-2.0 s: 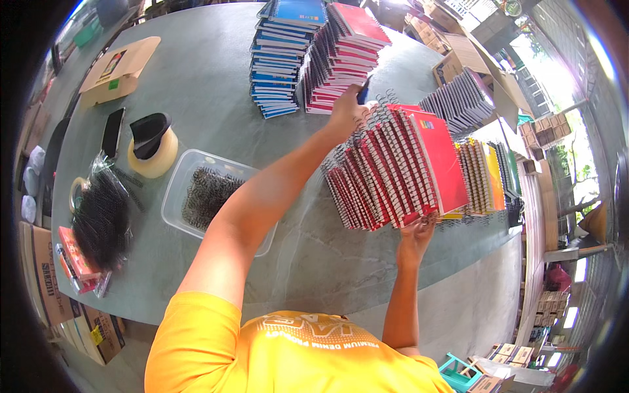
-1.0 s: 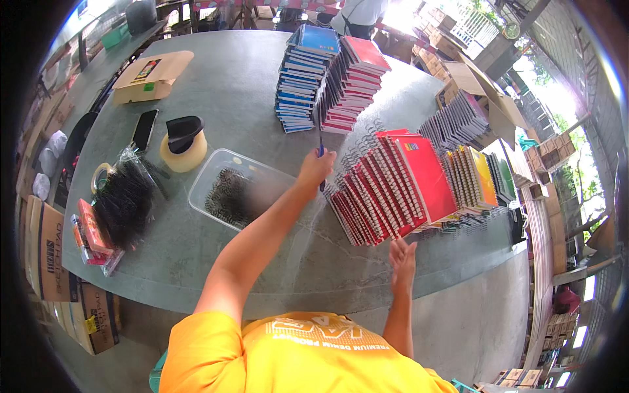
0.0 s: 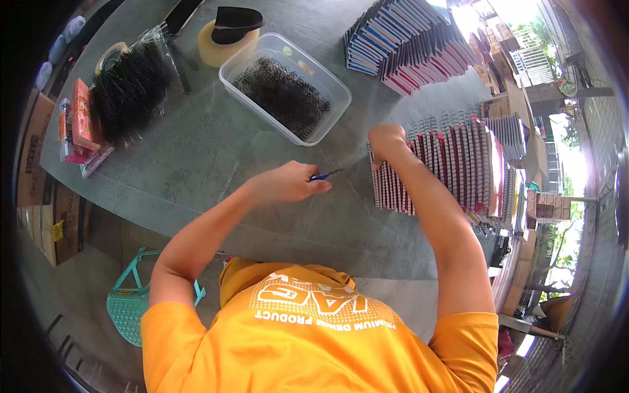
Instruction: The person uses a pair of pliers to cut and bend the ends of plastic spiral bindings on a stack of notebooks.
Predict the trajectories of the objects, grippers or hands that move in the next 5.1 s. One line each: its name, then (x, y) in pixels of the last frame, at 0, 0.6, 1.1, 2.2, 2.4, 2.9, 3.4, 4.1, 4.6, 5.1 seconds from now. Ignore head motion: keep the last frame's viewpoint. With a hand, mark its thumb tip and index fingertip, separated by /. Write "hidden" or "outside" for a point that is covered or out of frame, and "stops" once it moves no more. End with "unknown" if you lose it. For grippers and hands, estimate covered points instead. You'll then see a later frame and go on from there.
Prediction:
blue-handled pliers: (320, 177) (355, 157) hidden hidden (365, 154) hidden hidden hidden hidden (368, 153)
left hand: (326, 185)/(311, 185) (343, 167)/(341, 150) (353, 159)/(351, 154) (350, 163)/(350, 154) (349, 160)/(351, 148) (352, 158)/(357, 149) (353, 159)/(354, 152) (357, 157)/(358, 149) (359, 154)/(360, 145) (350, 161)/(353, 150)
right hand: (374, 169)/(379, 146) (369, 151)/(374, 140) (370, 150)/(369, 146) (368, 152)/(369, 150) (370, 150)/(372, 148) (377, 149)/(378, 144) stops

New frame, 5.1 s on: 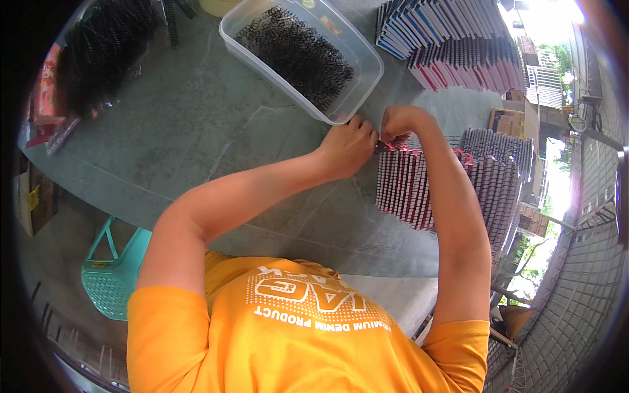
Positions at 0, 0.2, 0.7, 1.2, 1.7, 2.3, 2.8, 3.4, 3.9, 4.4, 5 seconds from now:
blue-handled pliers: (377, 146) (378, 146) (381, 146) (384, 146) (384, 148) (389, 151) (394, 151) (393, 154) (402, 150) (406, 151) (407, 156)
left hand: (356, 151)/(362, 139) (358, 151)/(365, 140) (362, 153)/(368, 141) (360, 156)/(368, 142) (360, 160)/(368, 144) (363, 160)/(374, 142) (367, 162)/(380, 143) (368, 160)/(377, 147) (380, 151)/(388, 139) (385, 151)/(393, 138) (383, 161)/(394, 146)
right hand: (387, 142)/(391, 140) (389, 143)/(390, 140) (390, 143)/(391, 140) (394, 142)/(390, 140) (390, 147)/(389, 142) (394, 145)/(393, 138) (397, 145)/(395, 139) (407, 147)/(403, 143) (410, 143)/(406, 141) (413, 142)/(409, 141) (416, 147)/(409, 144)

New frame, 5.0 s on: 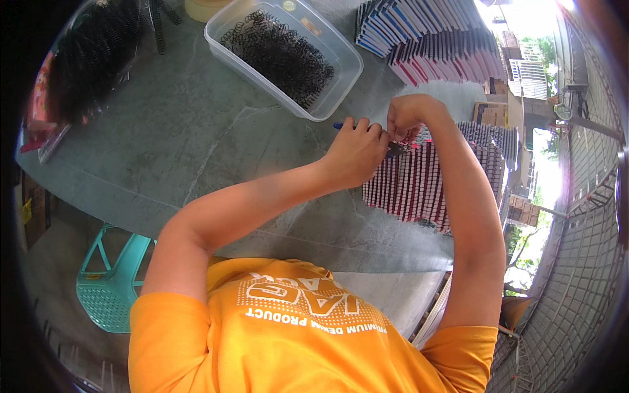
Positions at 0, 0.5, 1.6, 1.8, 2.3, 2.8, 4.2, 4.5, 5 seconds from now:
blue-handled pliers: (391, 149) (395, 147) (398, 143) (403, 144) (402, 142) (392, 144) (395, 143) (401, 146) (410, 139)
left hand: (368, 155)/(378, 141) (371, 156)/(378, 139) (373, 151)/(381, 134) (377, 154)/(387, 137) (378, 151)/(388, 133) (386, 157)/(382, 146) (394, 156)/(386, 135) (394, 156)/(394, 130) (396, 150)/(400, 128)
right hand: (399, 141)/(393, 138) (403, 141)/(396, 139) (407, 139)/(400, 137) (407, 139)/(399, 138) (410, 136)/(403, 135) (410, 141)/(401, 138) (437, 101)/(437, 94) (429, 128)/(435, 124) (426, 135)/(421, 133)

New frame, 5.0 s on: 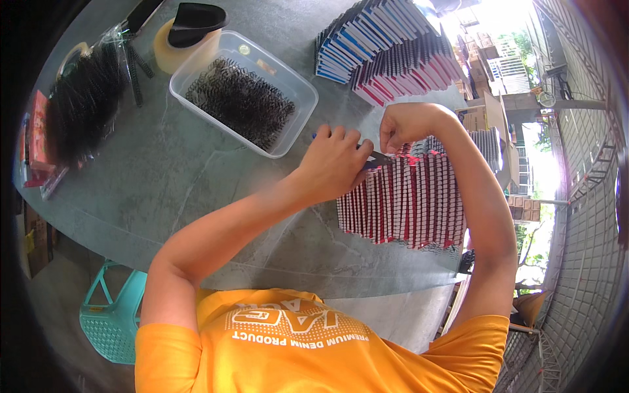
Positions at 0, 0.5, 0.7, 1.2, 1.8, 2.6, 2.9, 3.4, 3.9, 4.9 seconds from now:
blue-handled pliers: (374, 161) (375, 161) (371, 162) (379, 155) (379, 154) (385, 162) (386, 163) (382, 166) (402, 159) (397, 155)
left hand: (361, 174)/(362, 151) (358, 169)/(363, 147) (352, 173)/(355, 155) (357, 165)/(366, 144) (358, 168)/(367, 147) (358, 177)/(372, 151) (360, 173)/(374, 150) (357, 182)/(363, 165) (368, 170)/(384, 145) (380, 167)/(380, 151)
right hand: (391, 154)/(386, 152) (391, 151)/(387, 151) (392, 151)/(387, 151) (403, 154)/(391, 149) (406, 154)/(392, 151) (405, 155)/(391, 150) (404, 153)/(392, 148) stops

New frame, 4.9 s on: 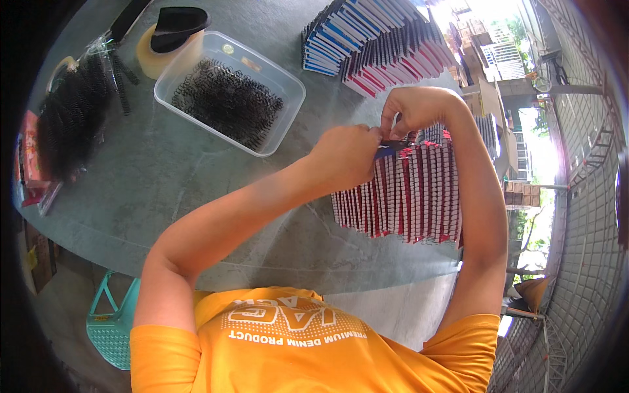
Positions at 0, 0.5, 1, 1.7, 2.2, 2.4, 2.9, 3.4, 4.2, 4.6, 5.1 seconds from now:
blue-handled pliers: (387, 148) (312, 179) (293, 191) (268, 208) (268, 208) (268, 208) (268, 208) (268, 208) (268, 208) (268, 208) (277, 202)
stack of red spiral notebooks: (403, 193) (403, 193) (403, 193) (403, 193) (403, 193) (403, 193) (403, 193) (417, 196) (423, 195) (415, 198) (417, 196)
black spiral binding offcuts: hidden (392, 140) (396, 94) (419, 68) hidden hidden hidden hidden hidden hidden hidden
left hand: (374, 160)/(373, 144) (325, 193)/(317, 191) (303, 172)/(306, 154) (297, 272)/(303, 264) (228, 162)/(243, 147) (229, 242)/(232, 234) (294, 153)/(301, 128) (449, 144)/(436, 139) (470, 135)/(449, 127) (475, 216)/(482, 181) (260, 234)/(273, 192)
right hand: (395, 142)/(384, 138) (396, 135)/(383, 132) (400, 96)/(388, 90) (410, 69)/(395, 48) (301, 62)/(284, 45) (394, 109)/(384, 63) (421, 146)/(438, 103) (470, 131)/(440, 142) (475, 229)/(461, 202) (484, 197)/(460, 179) (429, 162)/(434, 129)

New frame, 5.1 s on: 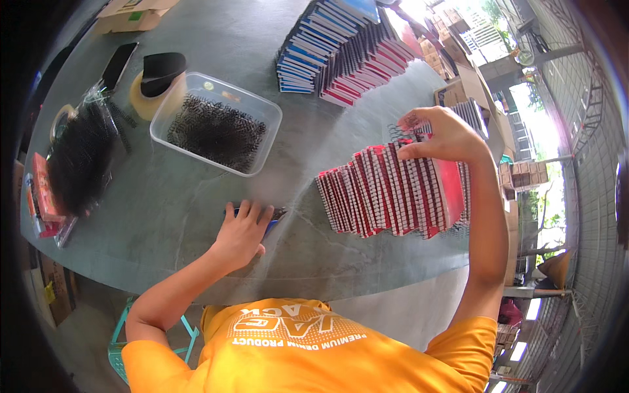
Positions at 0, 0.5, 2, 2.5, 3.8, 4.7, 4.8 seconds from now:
blue-handled pliers: (268, 217) (316, 189) (378, 139) (382, 144) (394, 135) (402, 139) (398, 138)
left hand: (260, 250)/(265, 209) (304, 208)/(305, 191) (352, 153)/(363, 126) (353, 159)/(365, 131) (363, 148)/(371, 117) (373, 146)/(381, 121) (375, 152)/(377, 129)
right hand: (401, 154)/(404, 122) (398, 97)/(392, 110) (389, 129)/(383, 130) (391, 129)/(380, 131) (400, 126)/(388, 130) (395, 109)/(388, 116) (388, 115)/(391, 128)

